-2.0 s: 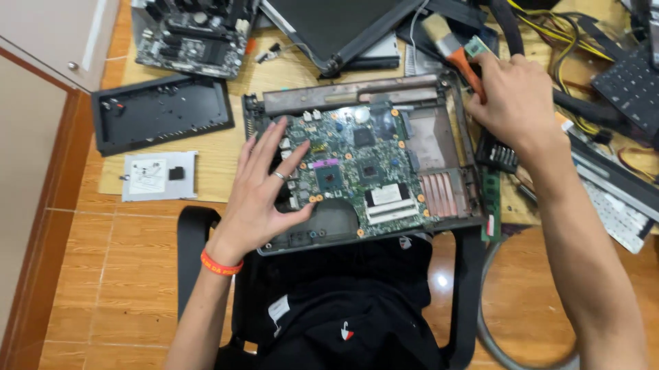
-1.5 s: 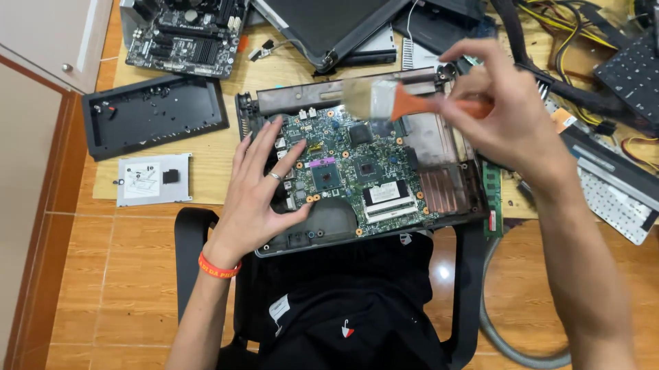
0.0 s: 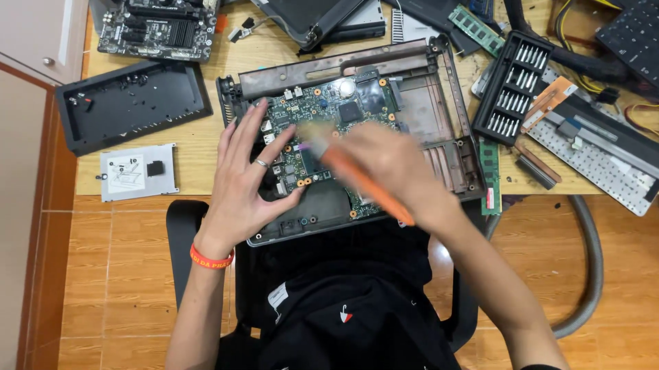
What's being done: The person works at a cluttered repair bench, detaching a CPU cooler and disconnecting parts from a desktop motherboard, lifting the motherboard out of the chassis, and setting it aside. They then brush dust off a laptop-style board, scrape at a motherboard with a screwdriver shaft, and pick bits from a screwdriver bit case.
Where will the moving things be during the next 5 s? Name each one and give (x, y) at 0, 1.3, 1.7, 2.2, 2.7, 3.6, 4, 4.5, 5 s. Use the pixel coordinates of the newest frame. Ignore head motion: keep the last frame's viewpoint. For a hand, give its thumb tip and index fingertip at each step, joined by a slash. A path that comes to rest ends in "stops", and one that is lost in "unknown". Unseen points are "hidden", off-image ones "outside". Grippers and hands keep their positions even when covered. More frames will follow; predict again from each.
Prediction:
orange-handled paintbrush: (352, 173) (391, 172) (442, 129) (413, 160) (517, 156) (335, 131) (321, 91) (309, 69) (372, 179)
green laptop motherboard: (340, 139) (340, 139) (340, 139) (340, 139) (324, 136) (325, 141) (315, 146) (327, 144) (326, 136)
left hand: (301, 192)/(294, 127) (302, 192)/(293, 135) (302, 192)/(294, 138) (298, 192)/(289, 143) (273, 165)/(254, 133) (273, 167)/(259, 130) (275, 166)/(236, 112) (273, 166)/(230, 109) (276, 170)/(254, 123)
right hand: (333, 167)/(322, 140) (367, 144)/(367, 139) (397, 122)/(395, 125) (373, 150)/(366, 145) (478, 133)/(476, 156) (313, 123)/(312, 107) (283, 105)/(288, 98) (280, 103)/(287, 102) (341, 200)/(342, 199)

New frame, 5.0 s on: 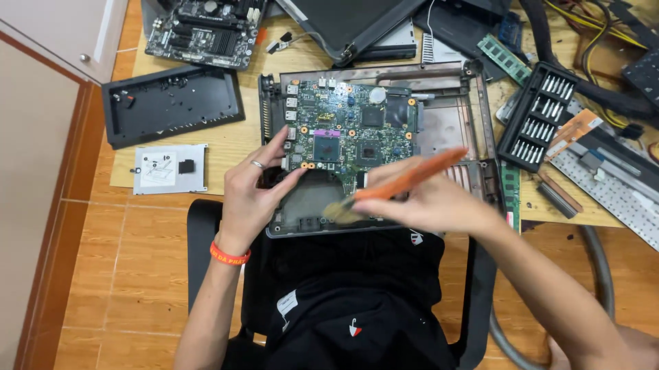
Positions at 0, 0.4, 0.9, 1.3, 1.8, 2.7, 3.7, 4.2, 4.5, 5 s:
orange-handled paintbrush: (393, 187) (451, 128) (472, 232) (482, 158) (481, 189) stops
green laptop motherboard: (352, 142) (363, 140) (365, 143) (380, 138) outside (394, 17) stops
dark desktop motherboard: (204, 29) (204, 29) (204, 29) (204, 29) (204, 29) (174, 34) (189, 27) (108, 23) (149, 47) (258, 108)
silver precision screwdriver: (422, 97) (422, 97) (422, 97) (422, 97) (422, 97) (403, 83) (415, 94) (406, 95) (408, 100) (508, 85)
left hand: (300, 172)/(283, 125) (302, 172)/(285, 125) (307, 166)/(302, 113) (322, 143)/(359, 114) (348, 5)/outside outside (215, 32)/outside (59, 14)/(68, 18) unknown
right hand: (362, 205)/(362, 204) (435, 114)/(427, 89) (432, 243)/(418, 232) (484, 164)/(463, 127) (419, 124)/(414, 92) (417, 99)/(421, 89) (418, 110)/(418, 97) (412, 109)/(415, 99) (415, 109)/(417, 99) (513, 81)/(504, 97)

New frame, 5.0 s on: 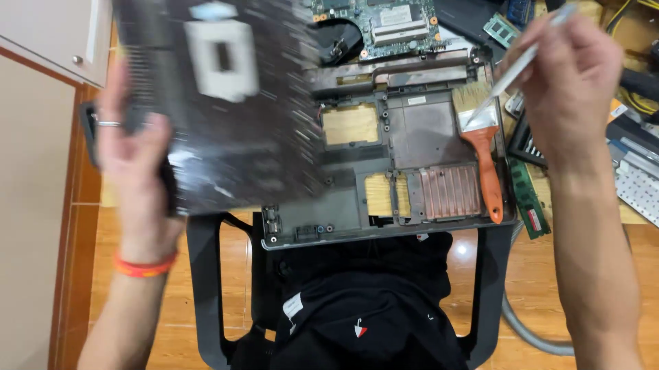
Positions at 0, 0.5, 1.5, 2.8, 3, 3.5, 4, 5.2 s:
dark desktop motherboard: (227, 103) (369, 157) (363, 162) (358, 162) (359, 163) (360, 166) stops
silver precision screwdriver: (520, 64) (476, 124) (504, 108) (442, 158) (440, 160) (439, 169) (437, 163) (432, 163)
left hand: (165, 120)/(123, 64) (311, 162)/(301, 113) (314, 178)/(297, 118) (290, 192)/(296, 121) (291, 191)/(296, 122) (305, 191)/(292, 127) (315, 186)/(294, 130) (316, 182)/(297, 119)
right hand: (529, 48)/(517, 68) (503, 101)/(487, 99) (481, 110)/(492, 123) (410, 151)/(416, 165) (408, 150)/(415, 165) (409, 160)/(415, 172) (408, 158)/(419, 169) (398, 159)/(415, 171)

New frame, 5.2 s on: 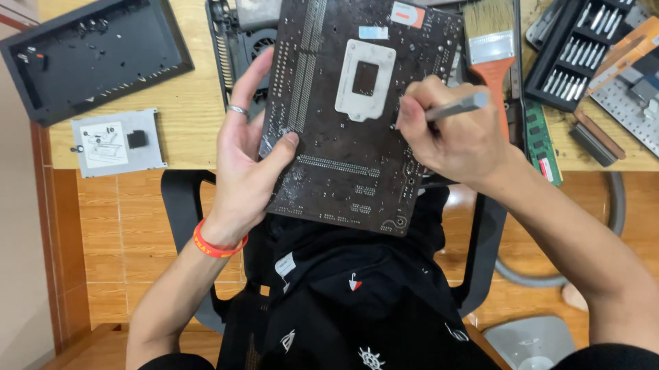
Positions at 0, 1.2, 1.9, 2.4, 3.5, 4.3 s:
dark desktop motherboard: (358, 113) (344, 93) (77, 4) (222, 43) (235, 60) (235, 60)
silver precision screwdriver: (445, 111) (531, 35) (469, 40) (469, 40) (388, 240) outside
left hand: (298, 138)/(267, 54) (284, 123)/(239, 34) (21, 68)/outside (181, 84)/(105, 6) (356, 246)/(319, 237) (385, 238)/(398, 220)
right hand: (400, 104)/(420, 118) (502, 55)/outside (514, 47)/outside (418, 78)/(477, 86) (415, 250)/(400, 220) (650, 38)/(641, 18)

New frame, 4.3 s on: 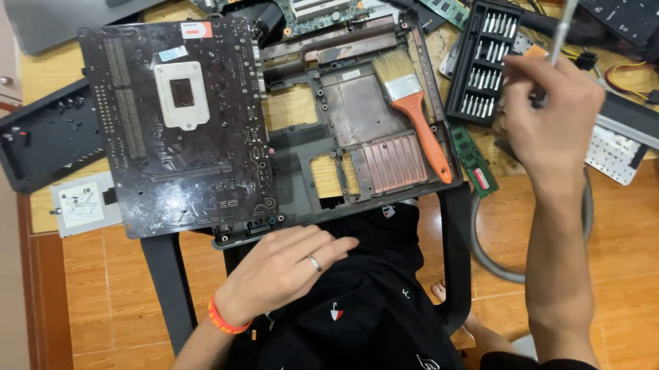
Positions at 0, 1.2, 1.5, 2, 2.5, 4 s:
silver precision screwdriver: (558, 41) (413, 87) (399, 92) (396, 99) (395, 99) (394, 151)
black screwdriver bit case: (484, 64) (388, 128) (374, 130) (369, 134) (370, 139) (361, 145)
left hand: (342, 262)/(349, 243) (356, 171)/(385, 124) (365, 158)/(375, 135) (381, 158)/(378, 141) (376, 155)/(345, 104) (364, 147)/(334, 89)
right hand: (520, 74)/(510, 61) (388, 177)/(393, 92) (375, 178)/(379, 99) (374, 178)/(375, 102) (376, 183)/(373, 107) (407, 170)/(380, 157)

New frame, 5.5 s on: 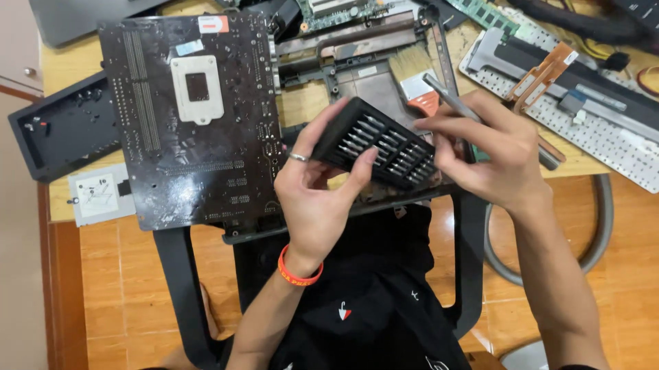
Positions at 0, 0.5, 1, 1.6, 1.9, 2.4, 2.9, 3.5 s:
silver precision screwdriver: (453, 101) (445, 104) (390, 85) (438, 97) (464, 131) (417, 114) (417, 107) (381, 161)
black screwdriver bit case: (379, 144) (363, 139) (334, 122) (362, 108) (354, 128) (354, 121) (359, 129) (335, 130)
left hand: (373, 154)/(338, 98) (372, 155)/(342, 121) (297, 102)/(306, 68) (352, 156)/(322, 78) (351, 172)/(318, 102) (355, 170)/(319, 97) (354, 173)/(321, 101) (343, 169)/(302, 110)
right hand: (441, 131)/(423, 122) (418, 140)/(424, 121) (366, 137)/(368, 110) (388, 142)/(399, 111) (404, 156)/(408, 143) (370, 165)/(375, 143) (362, 171)/(373, 146) (358, 187)/(355, 165)

